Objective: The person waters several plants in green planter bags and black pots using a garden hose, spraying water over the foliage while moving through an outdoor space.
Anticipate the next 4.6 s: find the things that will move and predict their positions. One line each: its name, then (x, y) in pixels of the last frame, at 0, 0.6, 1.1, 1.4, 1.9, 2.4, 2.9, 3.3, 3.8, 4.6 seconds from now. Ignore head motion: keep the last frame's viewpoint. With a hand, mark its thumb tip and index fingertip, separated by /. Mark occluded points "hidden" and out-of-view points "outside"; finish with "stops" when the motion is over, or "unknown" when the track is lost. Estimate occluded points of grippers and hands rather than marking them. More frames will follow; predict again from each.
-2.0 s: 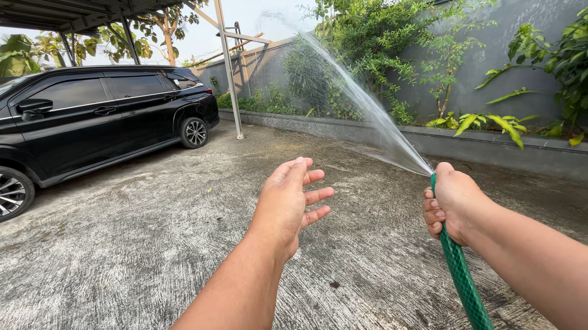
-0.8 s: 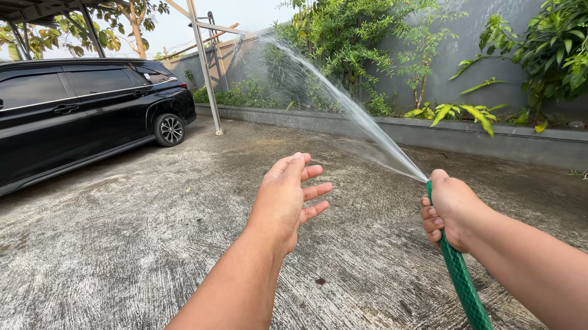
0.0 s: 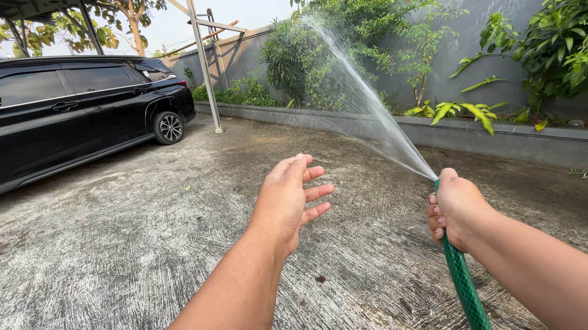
green garden hose: (457, 264) (467, 266) (482, 270) (487, 271) (480, 270) (477, 275) (485, 275) (493, 277) (531, 273) outside
left hand: (302, 155)/(312, 159) (312, 157)/(322, 159) (326, 158)/(336, 163) (327, 160)/(336, 164) (316, 168)/(324, 171) (304, 181)/(315, 183) (297, 190)/(309, 193) (302, 190)/(313, 192) (320, 191)/(331, 194) (423, 188)/(432, 190)
right hand: (444, 181)/(437, 199) (459, 179)/(451, 197) (475, 174)/(467, 192) (479, 174)/(473, 191) (470, 175)/(463, 192) (461, 180)/(456, 196) (462, 176)/(459, 191) (477, 178)/(471, 190) (543, 158)/(533, 171) outside

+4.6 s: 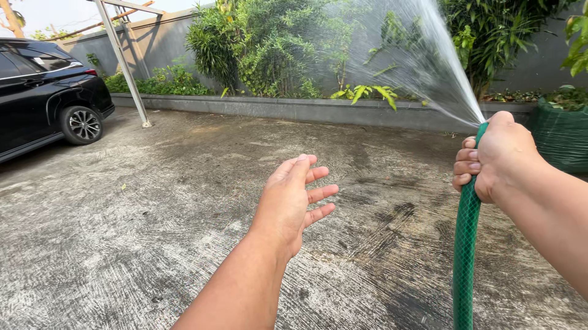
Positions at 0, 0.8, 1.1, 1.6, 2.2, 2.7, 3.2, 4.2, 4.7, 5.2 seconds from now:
green garden hose: (466, 229) (523, 237) (570, 259) outside outside (561, 265) (451, 229) (374, 209) (444, 216) (575, 250)
left hand: (303, 157)/(315, 159) (376, 147)/(380, 150) (407, 154)/(411, 158) (485, 166)/(488, 173) (553, 166)/(551, 175) (405, 152)/(411, 155) (318, 137)/(326, 138) (206, 108)/(222, 109) (301, 96)/(311, 98) (419, 88)/(430, 94)
right hand: (489, 130)/(478, 141) (572, 146)/(564, 151) outside outside outside outside/(580, 178) (455, 144)/(450, 160) (371, 134)/(366, 147) (455, 131)/(449, 142) outside

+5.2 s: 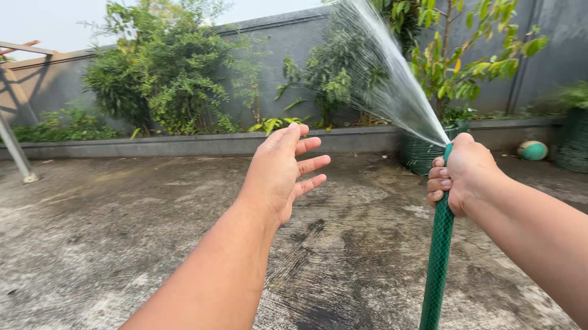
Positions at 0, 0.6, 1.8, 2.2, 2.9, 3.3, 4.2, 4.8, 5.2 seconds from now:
green garden hose: (441, 238) (570, 286) outside (563, 283) (494, 275) (491, 270) (498, 277) (509, 271) (572, 277)
left hand: (294, 127)/(309, 130) (394, 131)/(406, 135) (461, 152)/(467, 154) (574, 201)/(573, 210) (504, 189)/(475, 174) (499, 183)/(482, 181) (493, 193)/(482, 184) (500, 188)/(490, 181) (561, 186)/(539, 175)
right hand: (450, 149)/(444, 160) outside outside outside (505, 139)/(490, 168) (498, 144)/(483, 163) (484, 150)/(486, 151) (496, 134)/(501, 137) (550, 136)/(554, 140)

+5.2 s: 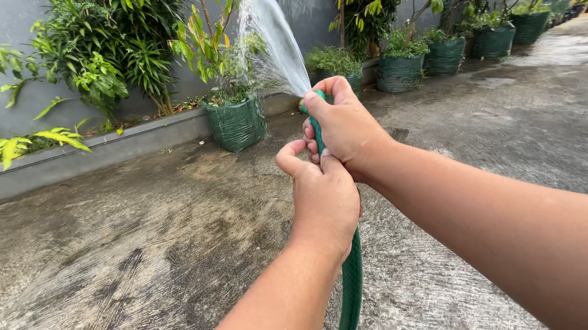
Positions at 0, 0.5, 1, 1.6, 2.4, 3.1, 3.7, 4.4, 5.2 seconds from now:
green garden hose: (354, 234) (380, 217) (365, 212) (380, 203) (411, 216) (431, 211) (443, 195) (480, 161) (517, 142)
left hand: (324, 148)/(308, 139) (348, 134)/(326, 132) (356, 131)/(326, 129) (380, 134)/(361, 120) (421, 144)/(400, 111) (431, 122)/(419, 96) (451, 111)/(439, 87) (497, 93)/(486, 72) (533, 79)/(529, 62)
right hand: (305, 95)/(310, 98) (327, 93)/(326, 95) (345, 61)/(333, 96) (365, 55)/(359, 94) (398, 76)/(405, 102) (433, 83)/(432, 109) (462, 70)/(456, 100) (510, 45)/(502, 69) (554, 40)/(543, 63)

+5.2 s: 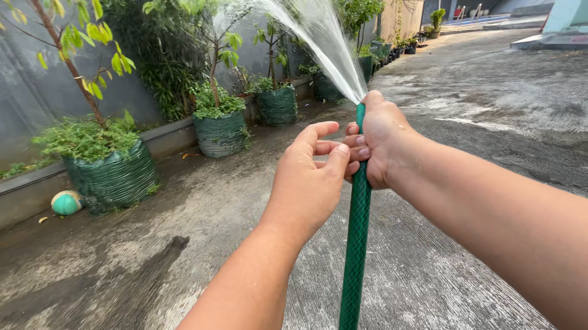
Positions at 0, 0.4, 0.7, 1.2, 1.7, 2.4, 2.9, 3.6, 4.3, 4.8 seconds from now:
green garden hose: (358, 218) (371, 201) (371, 192) (379, 179) (393, 169) (416, 121) (411, 107) (405, 93) (403, 76) (402, 70)
left hand: (345, 149)/(341, 126) (362, 133)/(357, 111) (370, 127)/(365, 108) (376, 111)/(371, 93) (377, 95)/(373, 86) (404, 67)/(397, 61) (405, 62)/(401, 58) (401, 53)/(398, 49) (400, 46)/(399, 43) (394, 37)/(391, 34)
right hand: (363, 96)/(357, 125) (379, 75)/(371, 106) (383, 74)/(376, 100) (388, 65)/(380, 92) (396, 77)/(391, 99) (415, 57)/(413, 72) (417, 51)/(412, 65) (406, 48)/(404, 59) (406, 38)/(404, 48) (411, 30)/(405, 40)

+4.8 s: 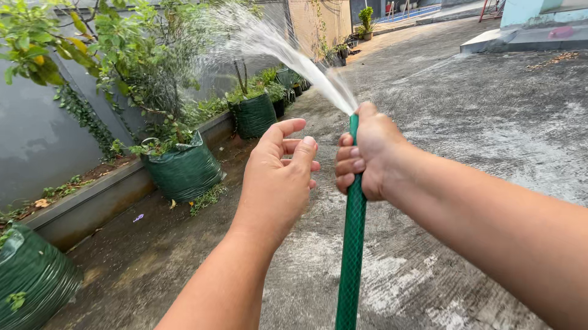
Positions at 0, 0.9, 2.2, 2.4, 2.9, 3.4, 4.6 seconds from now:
green garden hose: (355, 224) (370, 138) (381, 99) (384, 97) (388, 90) (388, 79) (384, 67)
left hand: (313, 141)/(307, 125) (359, 91)/(340, 81) (374, 68)/(359, 64) (376, 66)/(361, 60) (377, 55)/(365, 52) (377, 43)/(365, 39) (375, 37)/(366, 36)
right hand: (362, 104)/(350, 139) (376, 59)/(369, 80) (390, 45)/(386, 56) (391, 49)/(387, 58) (392, 51)/(390, 59) (390, 43)/(388, 50) (384, 39)/(383, 44)

